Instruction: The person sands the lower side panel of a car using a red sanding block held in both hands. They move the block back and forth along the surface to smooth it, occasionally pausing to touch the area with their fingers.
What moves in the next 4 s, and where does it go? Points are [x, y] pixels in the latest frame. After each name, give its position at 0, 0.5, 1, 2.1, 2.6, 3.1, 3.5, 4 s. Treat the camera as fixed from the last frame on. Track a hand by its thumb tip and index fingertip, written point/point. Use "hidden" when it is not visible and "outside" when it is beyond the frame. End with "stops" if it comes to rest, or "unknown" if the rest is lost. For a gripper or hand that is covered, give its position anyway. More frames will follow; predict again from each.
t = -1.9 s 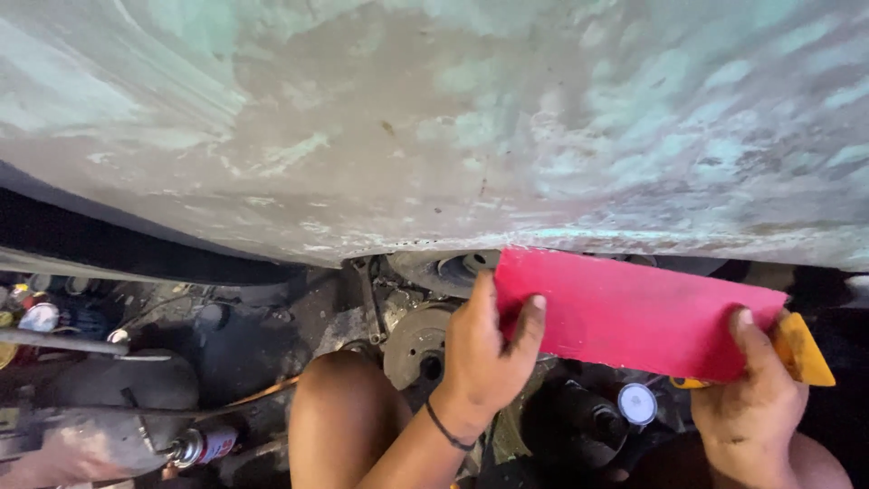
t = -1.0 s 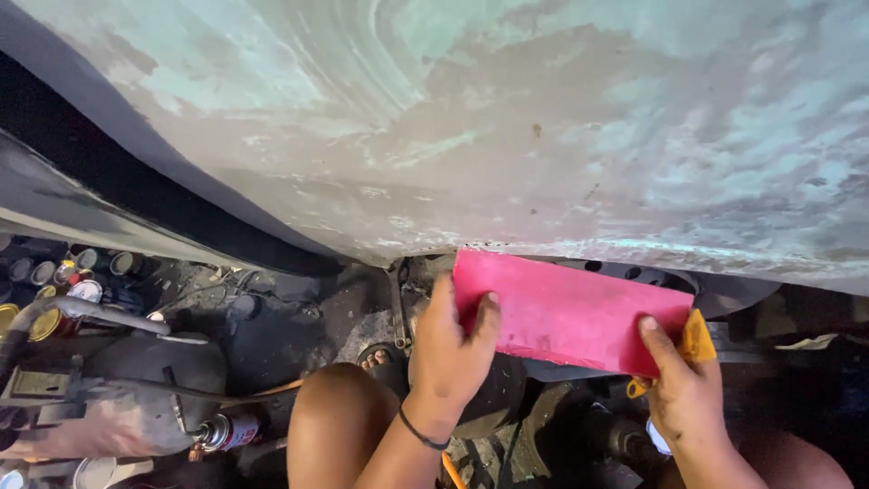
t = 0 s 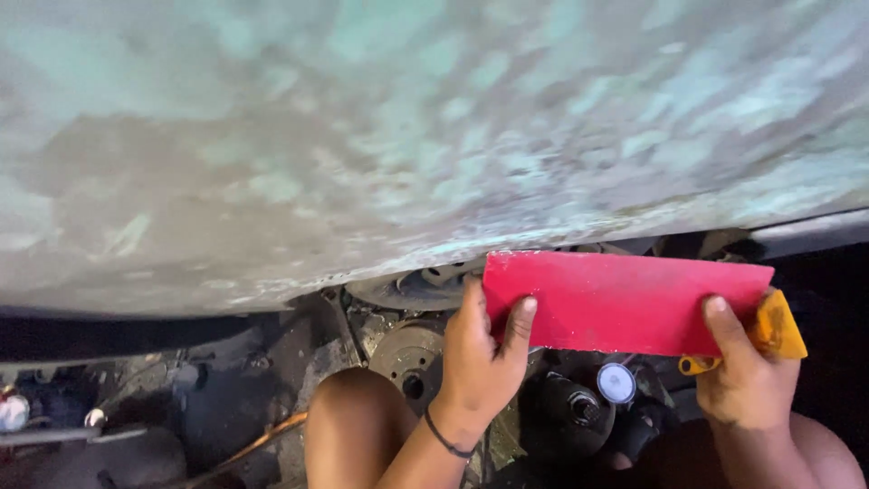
red rectangular flexible sanding board: [625, 304] [571, 287] [555, 290] [506, 316] [537, 307] [498, 301] [512, 306] [543, 301]
yellow plastic putty spreader: [778, 327] [748, 284] [740, 272] [645, 292] [598, 286] [557, 303] [575, 304] [617, 306]
left hand: [527, 304]/[508, 302] [479, 309]/[465, 287] [466, 324]/[454, 303] [430, 357]/[419, 331] [512, 346]/[509, 330] [489, 333]/[484, 314] [495, 339]/[486, 315] [518, 331]/[511, 311]
right hand: [714, 302]/[725, 290] [670, 265]/[684, 250] [650, 258]/[667, 240] [583, 277]/[592, 265] [596, 262]/[595, 258] [548, 268]/[549, 250] [552, 269]/[558, 254] [588, 267]/[595, 250]

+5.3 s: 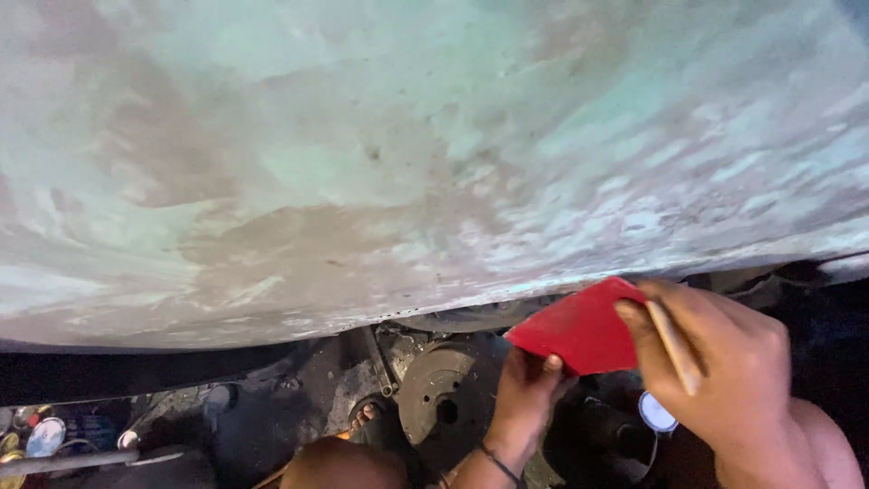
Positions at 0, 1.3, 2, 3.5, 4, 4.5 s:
red rectangular flexible sanding board: [581, 330] [526, 343] [532, 337] [556, 346] [544, 346] [542, 338]
yellow plastic putty spreader: [673, 346] [604, 357] [596, 361] [607, 350] [596, 366] [601, 359]
left hand: [560, 355]/[547, 331] [506, 373]/[499, 350] [532, 364]/[525, 339] [540, 377]/[538, 346] [537, 367]/[534, 337] [534, 365]/[529, 336]
right hand: [631, 307]/[639, 293] [570, 312]/[576, 303] [589, 313]/[588, 292] [587, 302]/[589, 295] [576, 307]/[582, 301] [574, 307]/[581, 301]

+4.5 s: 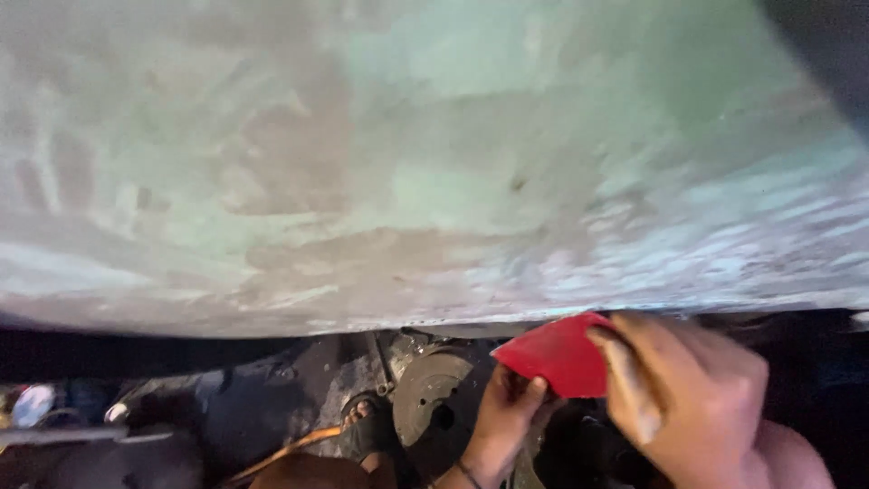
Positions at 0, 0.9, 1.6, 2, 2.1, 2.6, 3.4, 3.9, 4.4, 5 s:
red rectangular flexible sanding board: [559, 356] [559, 361] [550, 356] [572, 370] [582, 377] [619, 420] [605, 394] [610, 392] [639, 375] [662, 349]
yellow plastic putty spreader: [631, 388] [636, 383] [631, 353] [710, 364] [748, 371] [816, 406] [834, 413] [820, 420] [852, 422] outside
left hand: [544, 380]/[539, 350] [536, 386]/[528, 356] [534, 381]/[526, 353] [505, 403]/[475, 362] [487, 406]/[454, 361] [477, 423]/[475, 423] [480, 413]/[455, 366] [489, 413]/[458, 355] [526, 407]/[479, 341] [547, 403]/[512, 349]
right hand: [606, 331]/[614, 326] [609, 325]/[613, 323] [607, 314]/[614, 304] [678, 344]/[686, 335] [709, 352]/[712, 365] [757, 383]/[751, 372] [765, 376]/[755, 367] [762, 377]/[750, 374] [782, 378]/[787, 357] [835, 341]/[824, 322]

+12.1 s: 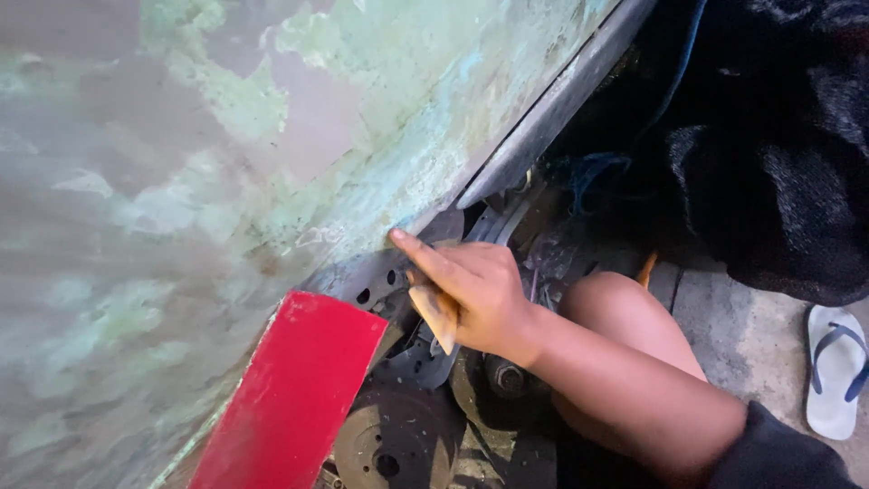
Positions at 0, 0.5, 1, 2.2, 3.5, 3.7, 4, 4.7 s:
red rectangular flexible sanding board: hidden hidden [341, 376] [330, 373] [295, 400] [305, 388] [299, 400] [296, 393]
yellow plastic putty spreader: [434, 314] [429, 302] [449, 322] [450, 316] [458, 313] [465, 315] [465, 310] [470, 300]
right hand: [416, 280]/[398, 237] [413, 278]/[417, 203] [407, 308]/[410, 223] [402, 287]/[395, 227] [394, 286]/[393, 228] [404, 287]/[404, 231] [402, 286]/[402, 226] [400, 282]/[402, 220]

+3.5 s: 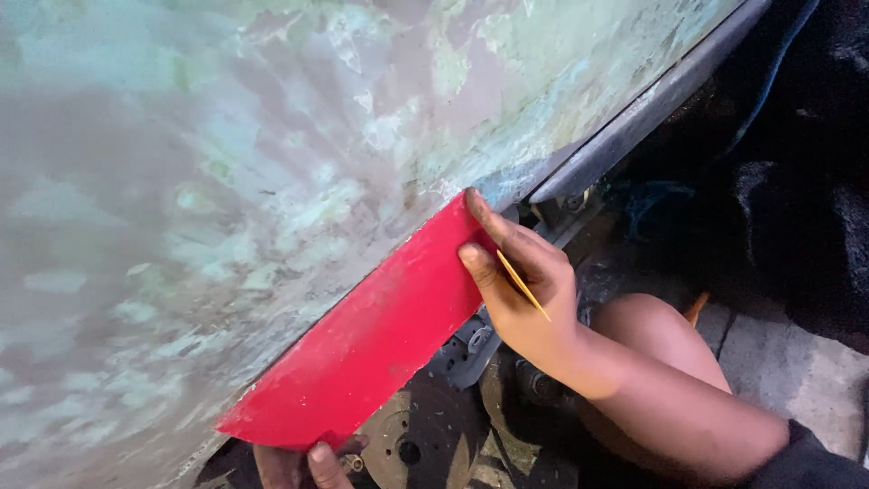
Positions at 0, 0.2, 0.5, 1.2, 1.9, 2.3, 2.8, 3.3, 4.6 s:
red rectangular flexible sanding board: [369, 337] [377, 330] [371, 340] [370, 332] [372, 328] [372, 325] [375, 321] [374, 321] [392, 298]
yellow plastic putty spreader: [523, 284] [528, 287] [529, 283] [535, 274] [539, 270] [537, 268] [542, 266] [543, 266] [550, 254]
left hand: [313, 435]/[265, 395] [317, 430]/[275, 395] [310, 441]/[285, 397] [308, 438]/[288, 398] [306, 434]/[277, 396] [308, 437]/[283, 396] [309, 434]/[283, 393] [309, 431]/[277, 388] [333, 432]/[343, 414]
right hand: [470, 253]/[478, 203] [478, 256]/[486, 207] [476, 254]/[485, 203] [476, 250]/[486, 197] [477, 246]/[486, 193] [477, 244]/[486, 190] [479, 239]/[489, 187] [479, 238]/[490, 183] [479, 221]/[486, 171]

